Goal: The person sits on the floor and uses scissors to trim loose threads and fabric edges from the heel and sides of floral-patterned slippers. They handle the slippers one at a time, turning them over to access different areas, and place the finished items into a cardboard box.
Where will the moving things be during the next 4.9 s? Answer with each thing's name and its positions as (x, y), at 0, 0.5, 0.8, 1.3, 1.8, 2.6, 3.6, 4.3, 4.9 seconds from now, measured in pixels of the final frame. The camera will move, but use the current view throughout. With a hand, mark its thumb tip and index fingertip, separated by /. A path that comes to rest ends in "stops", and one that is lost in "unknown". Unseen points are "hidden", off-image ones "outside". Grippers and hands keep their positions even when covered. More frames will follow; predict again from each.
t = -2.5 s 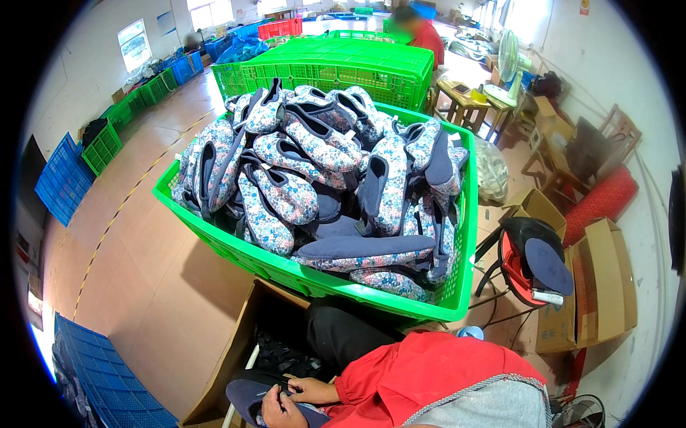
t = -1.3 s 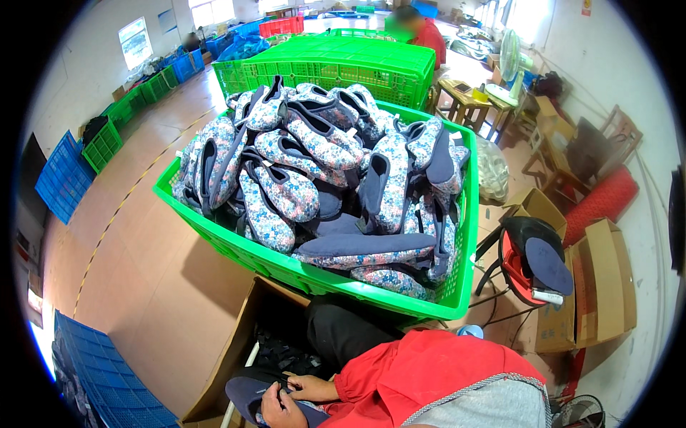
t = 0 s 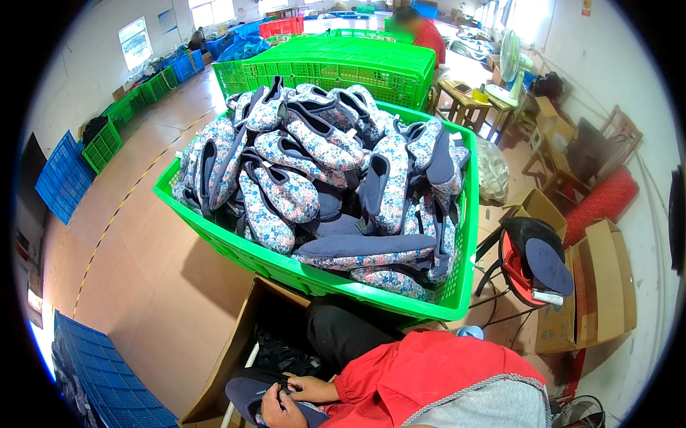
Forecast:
navy slipper with floral lining: (256, 399) (256, 400) (257, 399) (267, 404) (283, 410) (293, 418) (287, 413) stops
small metal thread snips: (283, 383) (283, 384) (284, 383) (304, 386) (306, 385) (316, 398) (314, 383) stops
left hand: (284, 391)/(278, 385) (283, 392)/(276, 385) (284, 391)/(277, 384) (294, 402)/(288, 394) (268, 419)/(256, 417) outside outside outside (272, 423)/(255, 418)
right hand: (288, 397)/(296, 392) (289, 397)/(295, 393) (290, 397)/(296, 393) (301, 402)/(299, 393) (302, 405)/(303, 393) (313, 412)/(317, 403) (310, 399)/(306, 393) stops

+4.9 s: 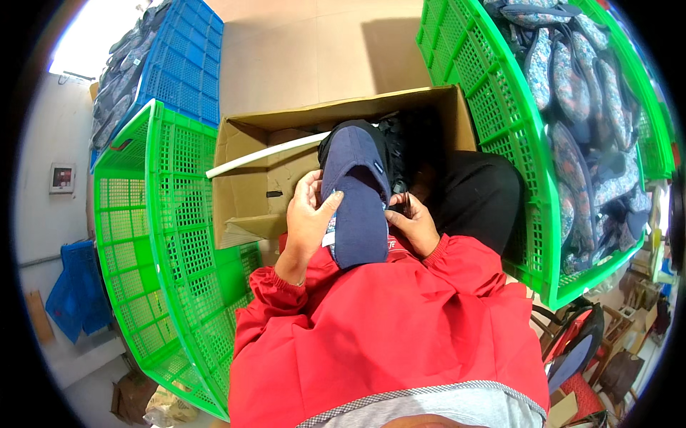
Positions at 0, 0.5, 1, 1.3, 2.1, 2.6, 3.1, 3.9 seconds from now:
navy slipper with floral lining: (357, 198) (359, 198) (362, 201) (365, 202) (328, 181) (336, 193) stops
small metal thread snips: (407, 205) (407, 206) (403, 208) (400, 209) (419, 204) (411, 207) (407, 193) (447, 165)
left hand: (338, 194)/(323, 173) (348, 204)/(343, 189) (349, 209)/(344, 195) (351, 211)/(346, 197) (310, 185)/(309, 185) (348, 198)/(343, 188) (351, 201)/(347, 197) (356, 207)/(348, 210)
right hand: (387, 214)/(389, 204) (387, 213)/(391, 207) (387, 217)/(394, 213) (386, 217)/(391, 213) (393, 218)/(395, 192) (388, 220)/(391, 193) (388, 205)/(396, 177) (434, 162)/(423, 166)

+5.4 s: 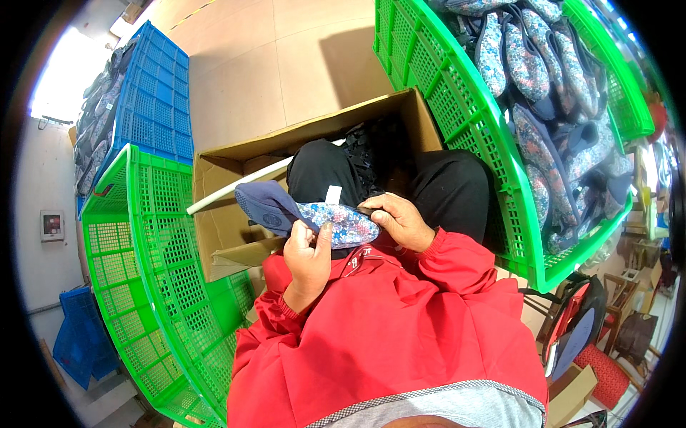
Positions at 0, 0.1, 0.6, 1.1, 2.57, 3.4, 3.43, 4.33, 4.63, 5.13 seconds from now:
navy slipper with floral lining: (307, 215) (307, 216) (306, 215) (307, 216) (397, 170) (361, 201) (360, 202) (345, 189) (338, 189) (338, 191)
small metal thread snips: (369, 210) (372, 199) (389, 189) (378, 210) (426, 170) (374, 223) (372, 223) (335, 186) (334, 176) (333, 164)
left hand: (326, 226)/(321, 222) (327, 226)/(321, 225) (329, 225)/(322, 229) (327, 226)/(322, 225) (374, 166)/(389, 157) (338, 204)/(345, 203) (335, 205)/(342, 205) (320, 192)/(314, 192) (306, 196)/(296, 194) (314, 213)/(310, 210)
right hand: (374, 213)/(365, 204) (380, 201)/(369, 197) (382, 192)/(376, 193) (380, 218)/(374, 205) (409, 187)/(419, 168) (362, 234)/(361, 215) (359, 235)/(358, 215) (322, 198)/(331, 186) (315, 189)/(325, 182) (313, 184)/(320, 180)

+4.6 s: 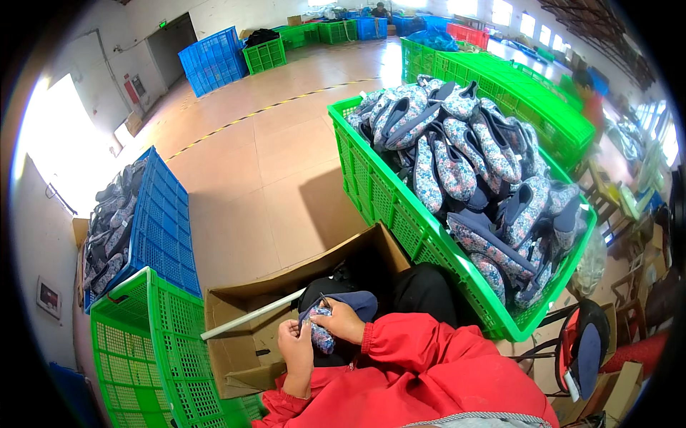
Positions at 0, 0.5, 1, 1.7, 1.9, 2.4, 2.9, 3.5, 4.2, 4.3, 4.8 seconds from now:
navy slipper with floral lining: (330, 315) (331, 316) (329, 318) (325, 317) (325, 315) (315, 320) (319, 330) stops
small metal thread snips: (326, 305) (324, 296) (334, 291) (337, 305) (339, 308) (342, 306) (367, 289) stops
left hand: (306, 322)/(298, 321) (314, 335)/(311, 333) (330, 340)/(318, 338) (314, 341)/(307, 336) (312, 332)/(309, 329) (292, 331)/(291, 324) stops
right hand: (313, 317)/(319, 311) (310, 313)/(316, 310) (317, 308)/(319, 304) (318, 307)/(323, 307) (319, 308)/(327, 307) (331, 318)/(325, 309) (350, 305)/(348, 290) stops

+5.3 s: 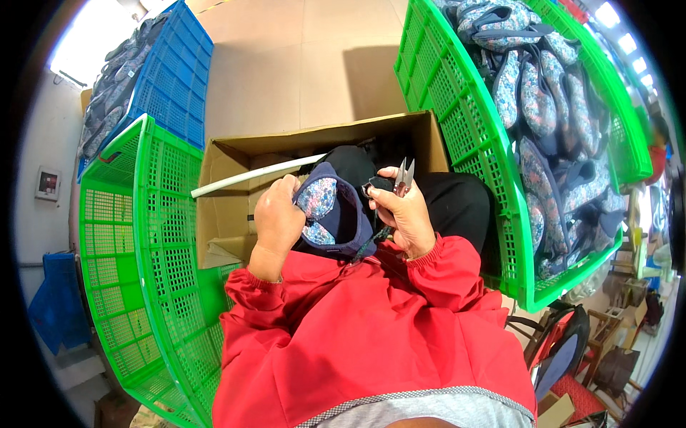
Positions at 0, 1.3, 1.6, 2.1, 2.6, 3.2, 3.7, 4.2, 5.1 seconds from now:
right hand: (374, 192)/(382, 174) (369, 192)/(378, 179) (370, 191)/(378, 178) (370, 192)/(378, 179) (379, 191)/(379, 177) (385, 193)/(383, 179) (383, 199)/(382, 185) (371, 197)/(376, 188) (368, 193)/(375, 188)

